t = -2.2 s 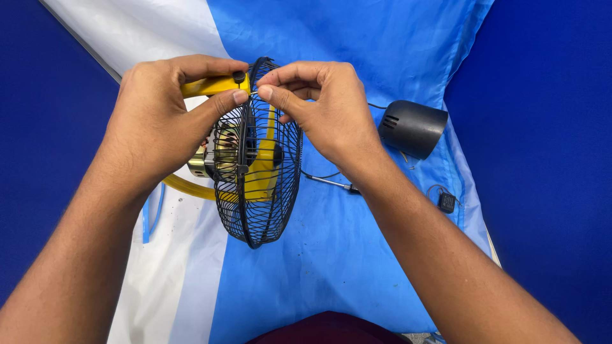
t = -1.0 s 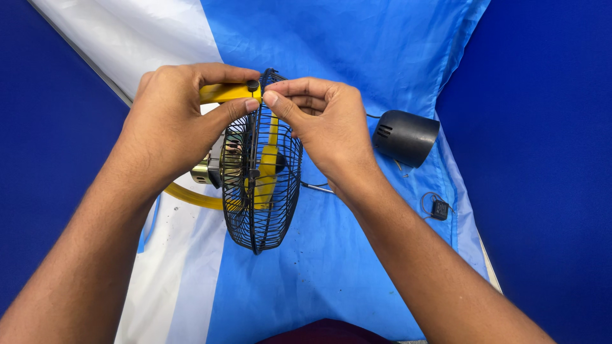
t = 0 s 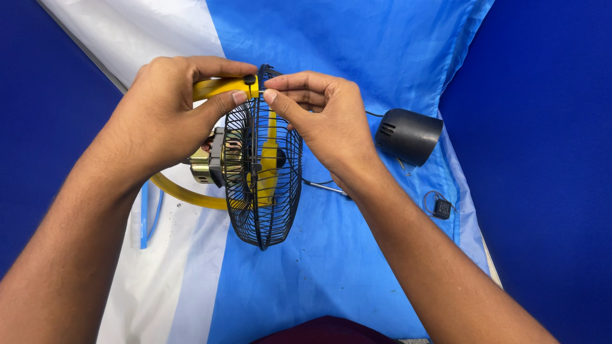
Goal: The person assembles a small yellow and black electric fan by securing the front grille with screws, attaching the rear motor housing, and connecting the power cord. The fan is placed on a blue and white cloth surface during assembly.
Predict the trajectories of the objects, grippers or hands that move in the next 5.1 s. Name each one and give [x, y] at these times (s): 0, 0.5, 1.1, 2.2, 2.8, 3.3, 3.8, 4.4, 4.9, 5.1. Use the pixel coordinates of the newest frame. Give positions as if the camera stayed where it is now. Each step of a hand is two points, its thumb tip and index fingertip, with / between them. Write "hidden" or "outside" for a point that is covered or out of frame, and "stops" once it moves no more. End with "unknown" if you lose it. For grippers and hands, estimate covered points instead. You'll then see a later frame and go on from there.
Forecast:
black-handled screwdriver: [344, 195] [344, 195] [344, 195] [352, 198] [383, 173] [393, 119] [388, 124] [386, 117] [383, 128] [377, 136]
small silver screw: [261, 92] [264, 95] [263, 98] [255, 94] [252, 93] [266, 86] [274, 89] [282, 86] [275, 88] [264, 91]
left hand: [243, 98]/[249, 74] [256, 103]/[252, 71] [255, 107]/[252, 74] [251, 100]/[247, 72] [244, 99]/[246, 76] [259, 92]/[262, 70] [267, 95]/[269, 72] [273, 94]/[274, 67] [266, 95]/[268, 71] [258, 94]/[263, 69]
right hand: [268, 97]/[266, 88] [271, 98]/[269, 91] [271, 98]/[272, 96] [355, 232]/[360, 211] [389, 188]/[392, 174] [396, 143]/[393, 128] [386, 145]/[386, 114] [385, 139]/[389, 114] [381, 146]/[385, 119] [375, 151]/[379, 125]

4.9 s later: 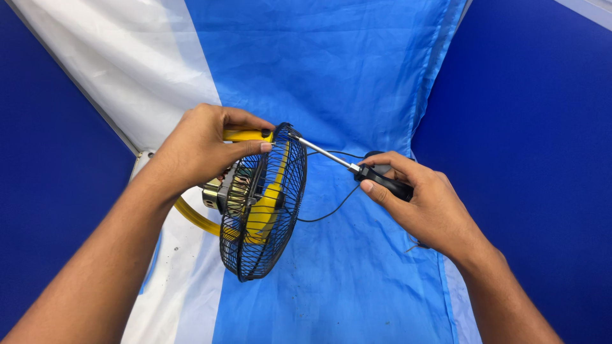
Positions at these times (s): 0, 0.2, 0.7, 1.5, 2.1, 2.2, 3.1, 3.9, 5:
black-handled screwdriver: [361, 172] [355, 177] [342, 178] [338, 175] [340, 172] [340, 171] [346, 164] [344, 164] [343, 157]
small silver screw: [274, 143] [265, 146] [265, 151] [264, 151] [261, 150] stops
left hand: [267, 149]/[268, 130] [261, 148]/[264, 129] [260, 155]/[262, 134] [258, 156]/[261, 135] [254, 156]/[256, 137] stops
right hand: [362, 186]/[363, 164] [358, 190]/[360, 169] [344, 191]/[343, 168] [340, 186]/[339, 167] [343, 185]/[342, 164] [344, 184]/[343, 164] [349, 178]/[348, 155] [347, 179]/[346, 156] [353, 169]/[356, 148]

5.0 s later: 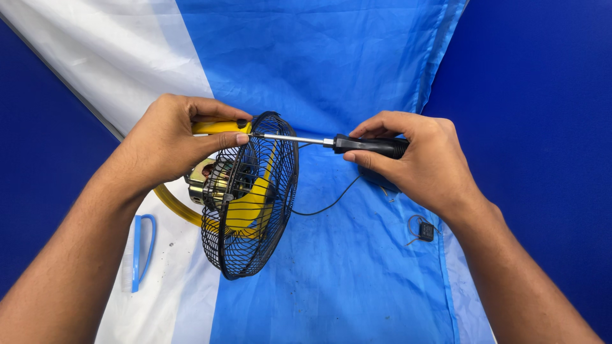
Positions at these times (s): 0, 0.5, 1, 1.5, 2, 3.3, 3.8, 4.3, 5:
yellow and black fan: [244, 193] [244, 194] [245, 193] [245, 194] [247, 192] [249, 194] [250, 195] [253, 193] [257, 195]
black-handled screwdriver: [338, 143] [341, 139] [340, 141] [339, 141] [340, 148] [342, 145] [342, 143] [349, 141] [353, 147]
small silver screw: [251, 135] [253, 137] [253, 136] [253, 137] [257, 136] [260, 139] [261, 140] [266, 140] [272, 138]
left hand: [244, 141]/[246, 121] [245, 142]/[247, 122] [246, 141]/[248, 122] [245, 143]/[247, 123] [248, 140]/[250, 121] [250, 144]/[255, 123] [250, 146]/[255, 126] [256, 147]/[259, 126] [265, 143]/[269, 122]
right hand: [350, 156]/[353, 134] [353, 152]/[353, 124] [356, 153]/[356, 130] [354, 158]/[354, 127] [367, 139]/[358, 143] [368, 148]/[357, 139] [369, 145]/[364, 139] [374, 153]/[372, 134] [383, 149]/[372, 146]

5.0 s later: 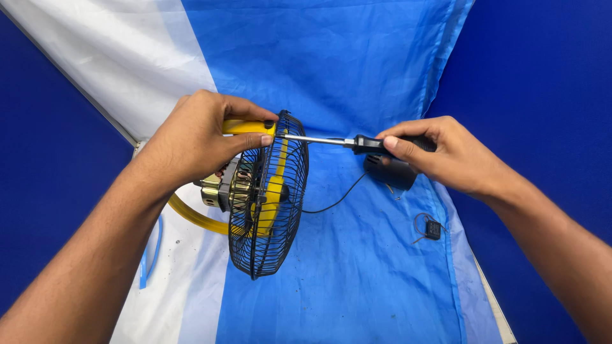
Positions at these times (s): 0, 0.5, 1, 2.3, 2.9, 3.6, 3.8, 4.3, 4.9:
yellow and black fan: [260, 193] [258, 195] [256, 195] [255, 204] [261, 198] [259, 193] [261, 193] [265, 195] [290, 200]
black-handled screwdriver: [359, 144] [358, 147] [354, 151] [353, 244] [341, 254] stops
left hand: [268, 141]/[271, 119] [265, 145]/[269, 124] [263, 145]/[266, 121] [264, 166]/[260, 147] [248, 160]/[254, 147] [258, 140]/[266, 131] [265, 141]/[274, 129] [287, 147]/[294, 138] [305, 155]/[308, 143]
right hand: [386, 146]/[375, 143] [375, 161]/[364, 138] [370, 168]/[356, 139] [357, 259]/[359, 237] [345, 209]/[352, 176] [396, 216]/[393, 197] [407, 219]/[399, 201] [399, 217]/[397, 206] [369, 182]/[359, 168]

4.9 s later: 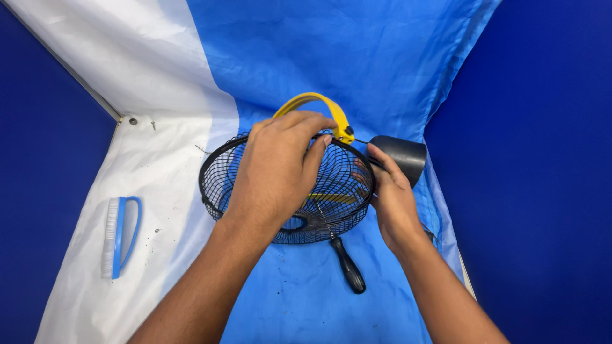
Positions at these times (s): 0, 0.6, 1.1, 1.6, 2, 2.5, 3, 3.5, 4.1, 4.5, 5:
yellow and black fan: [292, 183] [292, 171] [305, 177] stops
small silver screw: [153, 124] [153, 124] [153, 124] [153, 124] [153, 124] [153, 124] hidden hidden hidden [169, 128] [217, 144]
thin wire twist tie: [202, 149] [202, 149] [199, 152] [195, 155] [190, 155] [197, 156] stops
left hand: [329, 141]/[332, 128] [198, 155]/[202, 148] [171, 160]/[175, 153] [172, 155]/[173, 151] [184, 156]/[186, 151] [169, 155]/[164, 146] [169, 147]/[160, 139] [161, 144]/[157, 136] [155, 137]/[155, 136] [169, 133]/[167, 127] [218, 150]/[217, 141]
right hand: [376, 170]/[365, 155] [289, 131]/[292, 114] [185, 159]/[185, 146] [190, 161]/[195, 139] [188, 156]/[193, 132] [187, 150]/[193, 128] [185, 149]/[191, 129] [186, 148]/[191, 127] [188, 145]/[192, 127] [178, 135]/[185, 117] [222, 144]/[225, 141]

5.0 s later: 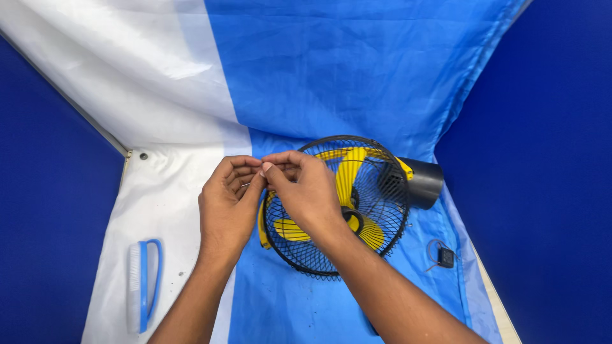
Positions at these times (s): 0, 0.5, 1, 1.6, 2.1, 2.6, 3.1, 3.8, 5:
yellow and black fan: [338, 205] [338, 205] [345, 208] [324, 233] [341, 190] [330, 186] [313, 185] [293, 184] [304, 186]
small silver screw: [261, 167] [412, 179] hidden hidden hidden hidden [357, 100] [324, 157] [332, 153]
left hand: [263, 173]/[260, 164] [375, 145]/[360, 120] [401, 189]/[372, 144] [366, 232]/[351, 167] [373, 215]/[347, 141] [364, 216]/[314, 126] [346, 214]/[309, 102] [323, 200]/[276, 89] [333, 203]/[302, 90]
right hand: [267, 167]/[267, 163] [405, 180]/[402, 174] [418, 193]/[416, 191] [404, 178]/[397, 178] [420, 114]/[413, 113] [389, 110]/[386, 107] [350, 110]/[351, 101] [323, 162]/[317, 147] [331, 155]/[326, 142]

